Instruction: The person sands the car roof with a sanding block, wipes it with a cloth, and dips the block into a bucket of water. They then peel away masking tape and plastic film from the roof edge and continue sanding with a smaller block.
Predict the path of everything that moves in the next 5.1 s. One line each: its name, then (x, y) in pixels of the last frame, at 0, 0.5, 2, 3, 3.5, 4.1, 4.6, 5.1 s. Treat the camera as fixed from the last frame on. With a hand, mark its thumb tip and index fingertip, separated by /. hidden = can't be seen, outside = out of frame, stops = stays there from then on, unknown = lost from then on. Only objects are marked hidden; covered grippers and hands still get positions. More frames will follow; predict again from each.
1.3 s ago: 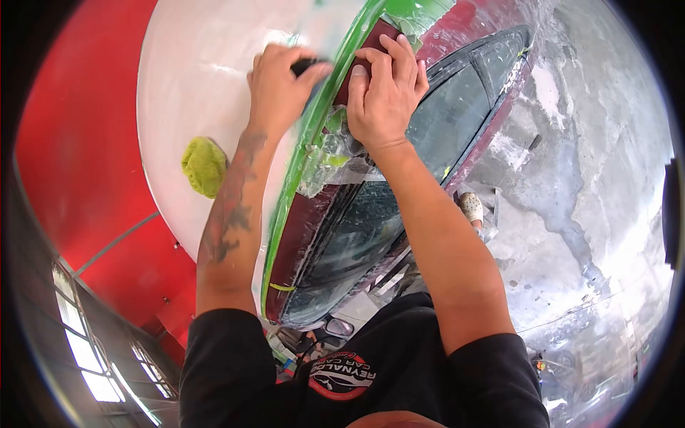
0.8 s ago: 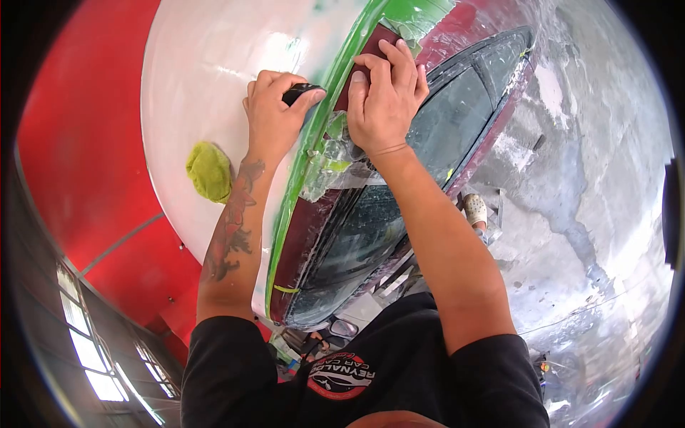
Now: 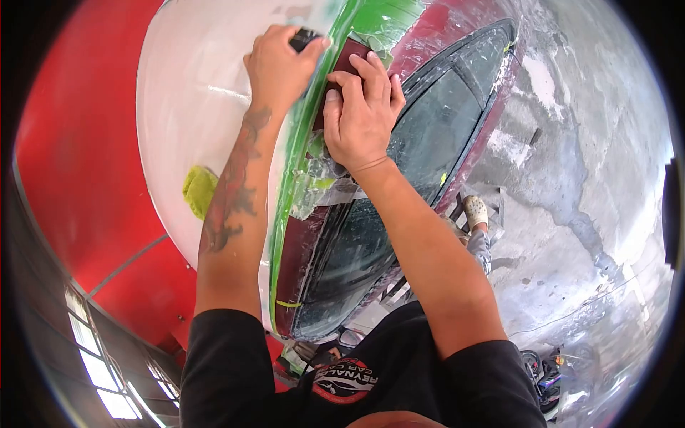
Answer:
black sanding block with sandpaper: (305, 42) (316, 15) (308, 29) (310, 33) (298, 58) (308, 52) (302, 46) (309, 24)
left hand: (327, 44)/(305, 41) (333, 21)/(307, 16) (331, 29)/(310, 23) (333, 34)/(315, 25) (324, 54)/(306, 46) (318, 55)/(304, 52) (320, 49)/(307, 40) (327, 23)/(313, 14)

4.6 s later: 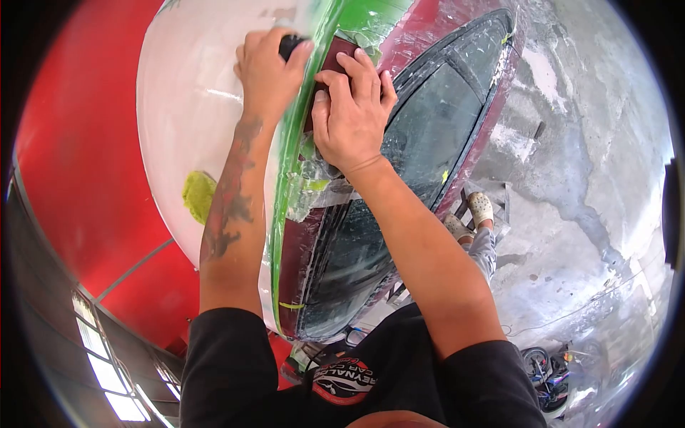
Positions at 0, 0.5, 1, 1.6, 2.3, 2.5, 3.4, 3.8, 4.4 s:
black sanding block with sandpaper: (290, 47) (296, 25) (310, 9) (284, 64) (254, 212) (245, 242) (523, 283) (540, 279) (537, 286)
yellow-green cloth: (199, 196) (199, 196) (199, 196) (199, 196) (199, 196) (199, 196) outside (276, 169) (236, 292)
left hand: (308, 49)/(295, 42) (314, 23)/(301, 15) outside (309, 59)/(294, 50) (270, 206)/(259, 200) (239, 227)/(239, 224) outside (278, 146)/(264, 144) (231, 279)/(221, 276)
right hand: (321, 96)/(320, 79) (321, 96)/(320, 79) (320, 98)/(320, 81) (322, 96)/(320, 79) (317, 90)/(319, 74) (274, 171)/(281, 140) (522, 294)/(534, 272) (544, 279)/(550, 276) (541, 280)/(542, 267)

